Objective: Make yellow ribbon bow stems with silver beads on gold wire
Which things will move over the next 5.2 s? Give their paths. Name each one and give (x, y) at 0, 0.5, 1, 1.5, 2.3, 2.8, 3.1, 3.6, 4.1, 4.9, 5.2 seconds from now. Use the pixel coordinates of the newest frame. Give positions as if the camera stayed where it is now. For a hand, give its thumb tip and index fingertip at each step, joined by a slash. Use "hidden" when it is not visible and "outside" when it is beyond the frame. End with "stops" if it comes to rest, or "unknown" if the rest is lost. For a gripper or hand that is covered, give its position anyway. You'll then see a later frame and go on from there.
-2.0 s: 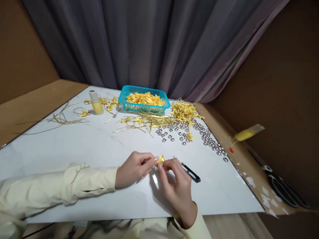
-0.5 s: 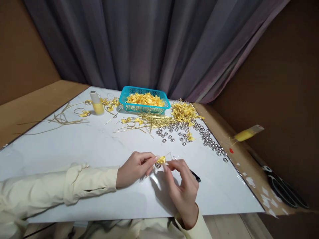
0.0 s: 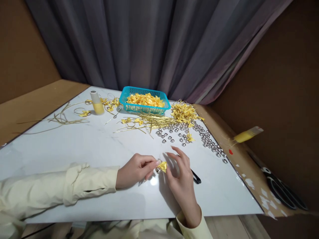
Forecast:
yellow ribbon bow with silver bead: (162, 167) (162, 168) (165, 175) (165, 170) (163, 174) (162, 175) (164, 173) (163, 168) (163, 165) (161, 162) (161, 162)
left hand: (160, 162)/(150, 176) (160, 163)/(154, 176) (163, 170)/(150, 184) (164, 165)/(161, 172) (164, 168)/(160, 170) (162, 173)/(159, 174) (163, 170)/(159, 173) (163, 164)/(159, 165) (162, 161)/(157, 164) stops
right hand: (167, 165)/(166, 156) (165, 168)/(161, 178) (167, 170)/(157, 172) (166, 169)/(160, 165) (166, 171)/(160, 170) (169, 175)/(159, 179) (171, 172)/(161, 175) (157, 174)/(171, 183) (161, 170)/(168, 176) (160, 171)/(159, 167) (163, 170)/(160, 167)

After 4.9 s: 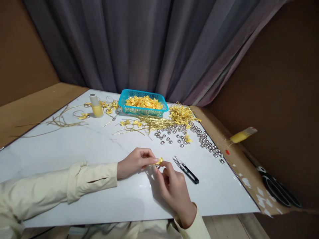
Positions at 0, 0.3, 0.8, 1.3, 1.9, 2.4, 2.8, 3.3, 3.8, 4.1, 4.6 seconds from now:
left hand: (160, 161)/(154, 165) (160, 161)/(154, 165) (161, 161)/(154, 165) (160, 158)/(155, 163) (157, 157)/(155, 160) (159, 161)/(154, 165) (161, 163)/(156, 166) (160, 164)/(163, 155) (161, 160)/(155, 171) (159, 154)/(157, 167) (160, 157)/(157, 169)
right hand: (158, 171)/(158, 167) (161, 170)/(158, 167) (162, 170)/(157, 168) (159, 169)/(161, 163) (164, 166)/(162, 171) (164, 170)/(163, 178) (159, 169)/(163, 180) (165, 166)/(162, 171) (157, 173)/(154, 180) (160, 170)/(160, 171) (163, 166)/(162, 168)

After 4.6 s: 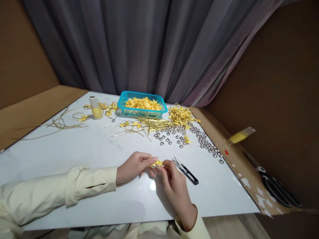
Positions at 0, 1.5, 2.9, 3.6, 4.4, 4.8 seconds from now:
yellow ribbon bow with silver bead: (157, 164) (153, 155) (157, 165) (151, 158) stops
thin gold wire: hidden hidden hidden (156, 147) (156, 151) (158, 154)
left hand: (160, 158)/(157, 171) (156, 150)/(155, 161) (158, 159)/(155, 170) (153, 150)/(158, 148) (151, 146)/(153, 146) (155, 152)/(146, 163)
right hand: (162, 167)/(161, 169) (166, 169)/(163, 167) (148, 138)/(144, 133) (159, 162)/(154, 164) (164, 152)/(165, 157) (165, 155)/(166, 158)

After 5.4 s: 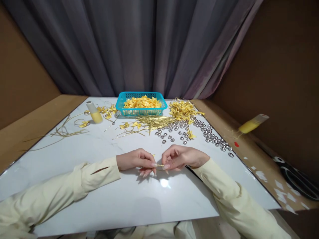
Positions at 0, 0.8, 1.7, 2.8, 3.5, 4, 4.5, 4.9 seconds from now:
thin gold wire: (160, 165) (159, 171) (160, 169) (161, 176) (161, 186) (159, 171) (159, 174) (159, 176)
left hand: (157, 166)/(156, 174) (157, 171)/(156, 174) (157, 168)/(156, 174) (160, 184)/(161, 183) (165, 184)/(159, 193) (160, 167)/(157, 177) (161, 172)/(157, 181) (161, 174)/(161, 183)
right hand: (165, 170)/(167, 171) (161, 179)/(167, 180) (162, 180)/(166, 178) (163, 183)/(172, 188) (166, 191)/(173, 193) (163, 171)/(168, 179) (164, 176)/(169, 182) (164, 177)/(169, 183)

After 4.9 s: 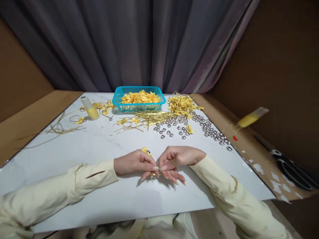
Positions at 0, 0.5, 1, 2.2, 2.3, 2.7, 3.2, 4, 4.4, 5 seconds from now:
thin gold wire: (158, 171) (159, 172) (158, 173) (158, 171) (158, 171) (159, 171) (158, 170) (158, 171) (156, 159) (156, 160)
left hand: (160, 169)/(159, 177) (159, 173)/(157, 178) (159, 176)/(153, 178) (158, 174)/(159, 180) (158, 174)/(158, 180) (158, 171)/(159, 176) (157, 171)/(158, 177) (159, 171)/(158, 177) (157, 156)/(155, 165) (156, 162)/(157, 165)
right hand: (162, 171)/(167, 177) (163, 174)/(165, 178) (160, 173)/(163, 178) (160, 170)/(164, 177) (159, 171)/(164, 177) (159, 171)/(162, 177) (163, 172)/(160, 174) (161, 172)/(160, 175) (160, 161)/(157, 164) (158, 162)/(157, 166)

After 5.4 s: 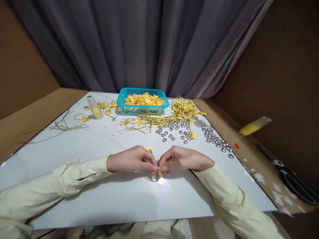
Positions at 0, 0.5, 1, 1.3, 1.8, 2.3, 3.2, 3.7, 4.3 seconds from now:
thin gold wire: (158, 169) (158, 167) (157, 162) (158, 163) (157, 165) (157, 165) (155, 166) stops
left hand: (158, 170)/(157, 175) (158, 167)/(157, 173) (156, 161)/(156, 166) (158, 163)/(157, 170) (159, 166)/(157, 172) (157, 166)/(157, 172) (156, 172)/(156, 174) (155, 164)/(154, 169) (154, 166)/(151, 170)
right hand: (161, 170)/(159, 174) (162, 170)/(157, 172) (159, 163)/(153, 167) (160, 165)/(156, 167) stops

